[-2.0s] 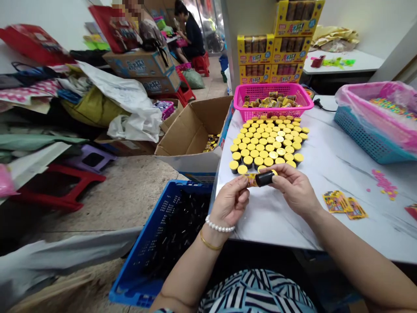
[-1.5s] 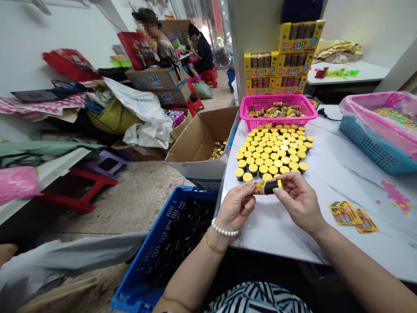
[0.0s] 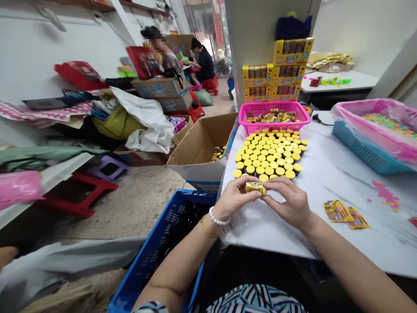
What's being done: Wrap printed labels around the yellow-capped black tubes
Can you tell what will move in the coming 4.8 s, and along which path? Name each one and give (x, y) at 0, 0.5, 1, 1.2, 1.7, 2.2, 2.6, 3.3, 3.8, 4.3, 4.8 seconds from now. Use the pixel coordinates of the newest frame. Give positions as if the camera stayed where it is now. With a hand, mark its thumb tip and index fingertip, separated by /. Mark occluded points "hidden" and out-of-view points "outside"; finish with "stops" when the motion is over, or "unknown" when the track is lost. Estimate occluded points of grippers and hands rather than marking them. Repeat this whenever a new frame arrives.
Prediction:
black tube with yellow cap: (257, 189) (257, 186) (256, 187) (257, 187) (259, 193) (260, 165) (257, 111) hidden hidden hidden hidden
yellow printed label sleeve: (253, 188) (253, 185) (253, 186) (253, 187) (257, 193) (259, 165) (257, 112) hidden hidden hidden hidden
yellow printed label sleeve: hidden hidden hidden hidden hidden hidden hidden (304, 205) (249, 204) (249, 200) (244, 201)
left hand: (262, 190)/(262, 181) (257, 183)/(258, 184) (258, 187)/(256, 185) (260, 190)/(259, 184) (255, 182)/(260, 195) (251, 178)/(265, 191) (260, 193)/(267, 192) (280, 208)/(278, 209) (240, 199)/(241, 198) (238, 201)/(243, 203) (241, 201)/(242, 203)
right hand: (265, 192)/(263, 183) (259, 193)/(261, 184) (260, 194)/(263, 184) (261, 193)/(263, 184) (262, 194)/(260, 188) (264, 168)/(262, 163) (286, 127)/(284, 123) (306, 213)/(301, 209) (250, 191)/(255, 200) (252, 193)/(254, 201) (247, 203)/(248, 203)

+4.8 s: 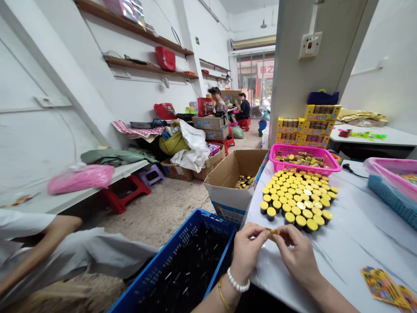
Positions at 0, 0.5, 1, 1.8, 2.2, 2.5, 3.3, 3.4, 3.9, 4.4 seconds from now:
black tube with yellow cap: (271, 213) (271, 213) (271, 213) (283, 209) (281, 213) (281, 217) (280, 218) (280, 217) (273, 223) (265, 229)
yellow printed label sleeve: (273, 233) (269, 230) (263, 239) (264, 215) (272, 214) (271, 217) (269, 219) (269, 219) (261, 223) (257, 225)
left hand: (270, 232)/(271, 235) (271, 232)/(272, 232) (265, 237)/(266, 241) (262, 215)/(262, 216) (269, 213)/(268, 214) (269, 212)/(269, 216) (267, 214)/(271, 219) (266, 215)/(270, 218) (255, 219)/(255, 218) (267, 227)/(267, 222)
right hand: (276, 236)/(276, 237) (275, 237)/(274, 241) (273, 235)/(273, 240) (287, 209)/(284, 203) (286, 211)/(289, 208) (282, 216)/(286, 211) (282, 221)/(281, 214) (282, 220)/(282, 213) (275, 227)/(274, 217) (273, 234)/(266, 226)

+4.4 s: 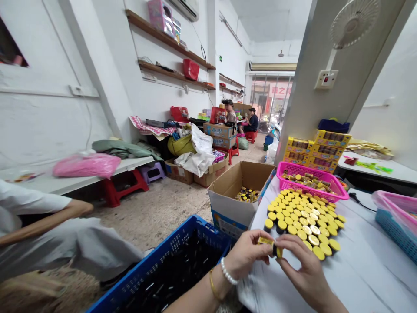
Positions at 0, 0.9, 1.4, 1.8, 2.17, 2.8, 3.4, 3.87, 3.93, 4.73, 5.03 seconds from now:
black tube with yellow cap: (274, 250) (279, 235) (280, 247) (284, 244) (281, 246) (300, 173) hidden hidden hidden hidden hidden
yellow printed label sleeve: (266, 244) (276, 233) (277, 244) (281, 244) (279, 245) (299, 175) hidden hidden hidden hidden hidden
yellow printed label sleeve: hidden hidden hidden hidden hidden hidden outside (311, 275) (303, 274) (297, 275) (299, 281)
left hand: (278, 248)/(276, 242) (279, 232)/(278, 232) (277, 231)/(280, 240) (281, 232)/(279, 242) (277, 232)/(279, 248) (281, 250)/(284, 253) (287, 257)/(288, 262) (309, 273)/(306, 276) (302, 268)/(299, 273) (281, 258)/(280, 268) (287, 267)/(287, 273)
right hand: (281, 258)/(276, 247) (282, 246)/(285, 236) (286, 248)/(284, 243) (288, 244)/(286, 235) (283, 249)/(282, 240) unknown

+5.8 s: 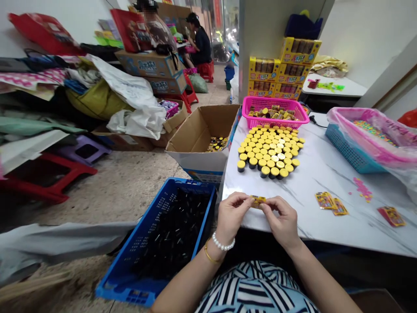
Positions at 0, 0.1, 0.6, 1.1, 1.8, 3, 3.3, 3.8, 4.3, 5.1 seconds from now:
black tube with yellow cap: hidden hidden hidden hidden (281, 157) (285, 161) (283, 162) (282, 162) (282, 164) (274, 164)
yellow printed label sleeve: (258, 202) (259, 198) (256, 199) (280, 160) (269, 160) (273, 161) stops
left hand: (254, 199)/(253, 200) (256, 199)/(254, 198) (259, 200)/(258, 201) (277, 159)/(276, 161) (270, 157)/(267, 160) (271, 159)/(268, 163) (268, 156)/(267, 161) (274, 162)/(272, 163) (274, 164)/(271, 161) (276, 165)/(274, 160)
right hand: (263, 204)/(262, 206) (264, 203)/(263, 206) (263, 202)/(263, 205) (284, 176)/(284, 172) (286, 155)/(282, 153) (286, 164)/(286, 156) (283, 168)/(285, 157) (284, 166)/(285, 158) (285, 168)/(286, 158) (282, 169)/(282, 160)

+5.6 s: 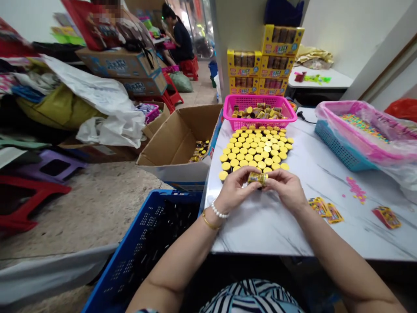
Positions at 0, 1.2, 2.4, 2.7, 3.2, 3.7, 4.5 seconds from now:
black tube with yellow cap: (260, 178) (259, 191) hidden hidden hidden hidden hidden
yellow printed label sleeve: (256, 178) (257, 190) hidden hidden hidden hidden hidden
yellow printed label sleeve: hidden hidden (312, 205) (271, 197) (246, 199) (244, 206) (239, 208)
left hand: (262, 187)/(260, 177) (254, 176)/(256, 189) (279, 210)/(275, 211) (270, 203)/(268, 205) (230, 205)/(233, 210) (237, 206)/(241, 206) (235, 210)/(232, 210)
right hand: (264, 185)/(265, 180) (263, 194)/(263, 185) (311, 208)/(309, 209) (277, 209)/(275, 201) (248, 190)/(251, 199) (249, 201)/(248, 205) (246, 207)/(243, 209)

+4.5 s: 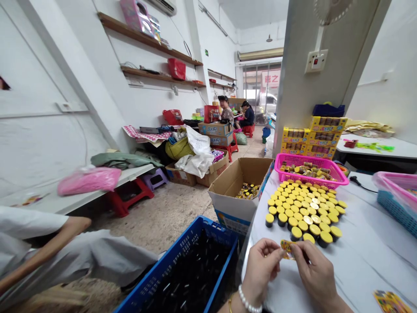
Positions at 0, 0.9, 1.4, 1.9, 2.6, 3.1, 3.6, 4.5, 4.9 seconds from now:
black tube with yellow cap: hidden hidden hidden (309, 238) (305, 233) (305, 238) (303, 233) (295, 235) (294, 234)
yellow printed label sleeve: (287, 249) (282, 264) (279, 248) (294, 235) (291, 233) (291, 235) (289, 229) stops
left hand: (284, 247)/(279, 249) (282, 256)/(282, 259) (276, 247)/(278, 250) (293, 235)/(293, 237) (287, 230)/(288, 232) (288, 229)/(289, 233) (289, 237)/(282, 222) (298, 243)/(295, 232) (295, 234)/(292, 228)
right hand: (294, 250)/(290, 251) (325, 116)/(328, 120) (327, 255)/(323, 250) (311, 245)/(313, 237) (307, 234)/(306, 229) (303, 240)/(308, 233) (303, 242)/(304, 228) (299, 243)/(301, 237) (298, 242)/(301, 236)

